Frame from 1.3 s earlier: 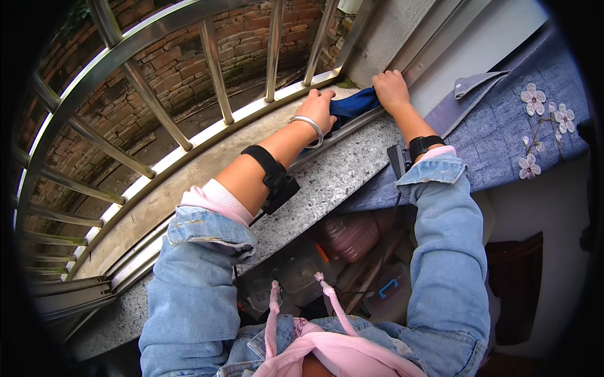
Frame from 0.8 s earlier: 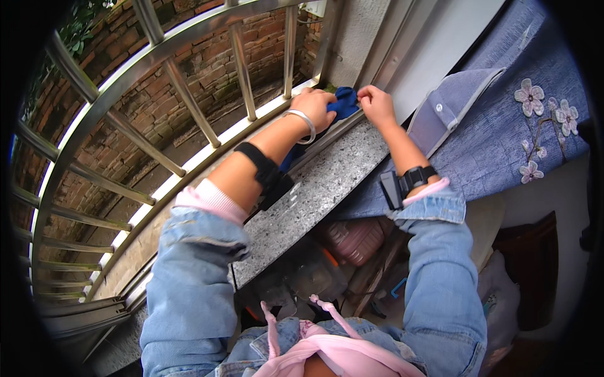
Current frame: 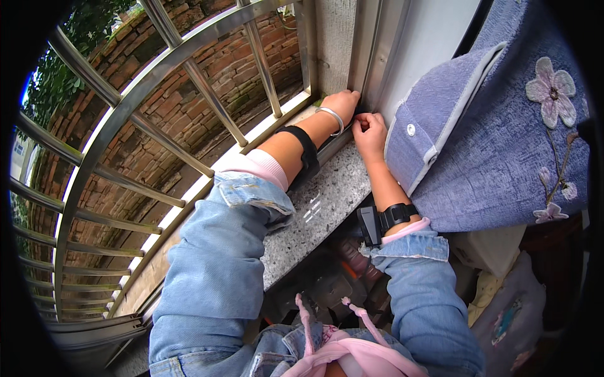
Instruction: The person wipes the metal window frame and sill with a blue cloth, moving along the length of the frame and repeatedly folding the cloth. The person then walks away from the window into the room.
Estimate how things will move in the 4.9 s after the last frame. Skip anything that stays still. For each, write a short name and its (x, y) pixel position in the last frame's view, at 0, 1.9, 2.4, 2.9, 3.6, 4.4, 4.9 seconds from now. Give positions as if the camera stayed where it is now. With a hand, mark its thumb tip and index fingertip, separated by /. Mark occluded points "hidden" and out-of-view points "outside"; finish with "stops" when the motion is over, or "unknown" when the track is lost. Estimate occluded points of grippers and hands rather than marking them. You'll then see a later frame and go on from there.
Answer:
blue cloth: hidden (310, 147) (311, 151) (318, 152) (304, 162) (308, 152) (311, 145)
left hand: (351, 110)/(352, 101) (344, 113)/(350, 107) (346, 117)/(352, 110) (348, 112)/(348, 107) (346, 125)/(350, 120) (353, 111)/(349, 108) (350, 118)/(352, 111)

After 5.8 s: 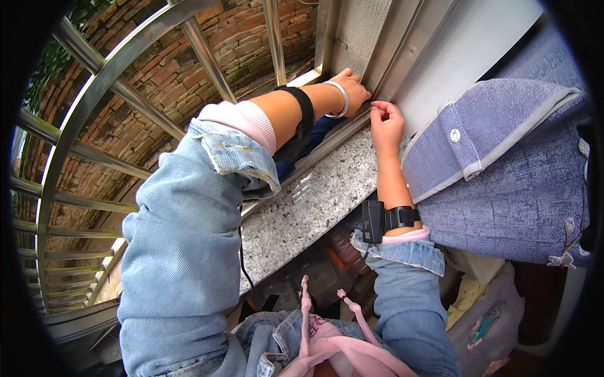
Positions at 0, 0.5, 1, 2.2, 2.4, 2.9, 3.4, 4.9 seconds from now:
blue cloth: (317, 132) (309, 140) (288, 152) (330, 113) (307, 140) (299, 134) (312, 131) (293, 142)
left hand: (352, 105)/(362, 99) (341, 112)/(347, 109) (323, 120)/(328, 118) (356, 94)/(358, 84) (351, 117)/(359, 102) (195, 286)/(193, 264) (153, 292)/(142, 277) (157, 287)/(141, 264)
right hand: (373, 107)/(373, 104) (374, 106)/(372, 102) (372, 104)/(372, 101) (366, 102)/(366, 99) (367, 104)/(367, 98) (376, 108)/(374, 110) (383, 110)/(384, 105) (337, 131)/(347, 127)

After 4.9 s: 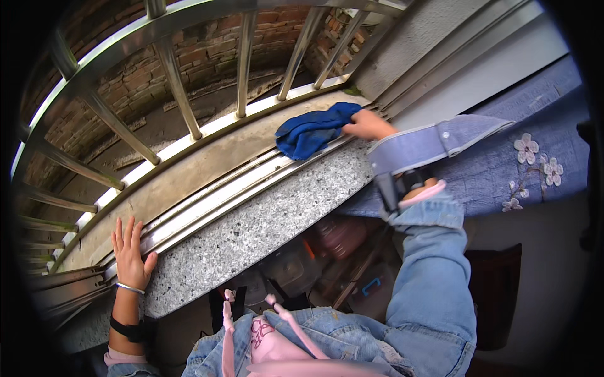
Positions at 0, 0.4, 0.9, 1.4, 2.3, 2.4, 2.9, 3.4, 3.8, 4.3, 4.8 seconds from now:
blue cloth: (311, 129) (295, 119) (307, 112) (303, 111) (302, 109) (301, 109) (301, 108) (302, 109) (304, 107) (295, 108) (276, 113)
right hand: (352, 128)/(358, 127) (330, 122)/(330, 118) (378, 95)/(377, 99) (377, 100)/(376, 101) (377, 97)/(376, 99) (375, 102)/(373, 100) (372, 100)/(365, 97) (375, 102)/(371, 101) (378, 102)/(375, 101) (349, 115)/(349, 114) (290, 128)/(292, 131)

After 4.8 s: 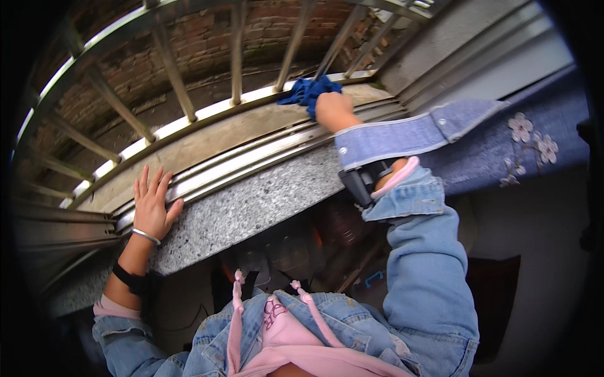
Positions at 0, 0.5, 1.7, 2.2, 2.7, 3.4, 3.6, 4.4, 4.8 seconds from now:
blue cloth: (310, 93) (334, 94) (326, 95) (314, 94) (332, 97) (326, 97) (329, 99) (304, 97) (314, 97)
right hand: (321, 108)/(322, 112) (391, 94)/(393, 96) (375, 102)/(378, 101) (330, 113)/(332, 109) (391, 98)/(389, 100) (374, 106)/(370, 104) (396, 100)/(394, 99) (306, 125)/(309, 122) (339, 115)/(337, 110)

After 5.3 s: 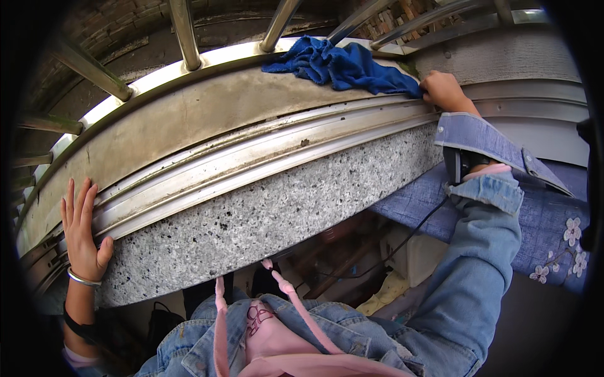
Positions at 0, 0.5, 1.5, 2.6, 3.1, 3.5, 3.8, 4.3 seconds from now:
blue cloth: (340, 67) (326, 64) (195, 135) (76, 118) (94, 190) (104, 157) (100, 181) (104, 176)
left hand: (113, 233)/(91, 183) (114, 226)/(94, 178) (139, 177)/(101, 84) (66, 172)/(64, 138) (104, 267)/(83, 246) stops
right hand: (427, 95)/(426, 89) (362, 96)/(364, 93) (125, 86)/(129, 66) unknown

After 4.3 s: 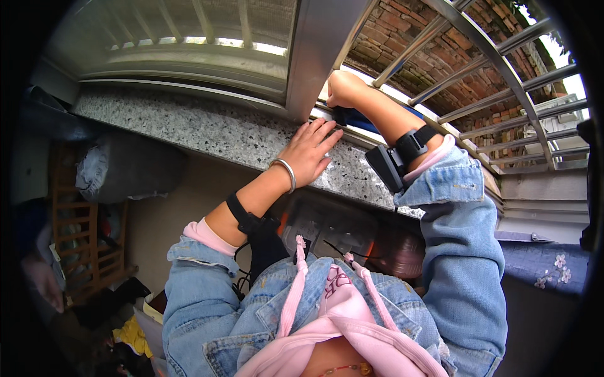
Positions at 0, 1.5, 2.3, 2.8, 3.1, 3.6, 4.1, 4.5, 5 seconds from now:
blue cloth: (364, 119) (424, 130) (428, 127) (409, 123) (409, 146) (387, 111) (368, 122) (367, 120) (384, 114)
right hand: (330, 106)/(334, 94) (430, 151)/(425, 145) (404, 136)/(406, 133) (376, 121)/(375, 115) (398, 133)/(397, 129) (320, 102)/(321, 95) (325, 106)/(316, 97) (324, 105)/(322, 101) (315, 104)/(315, 99)

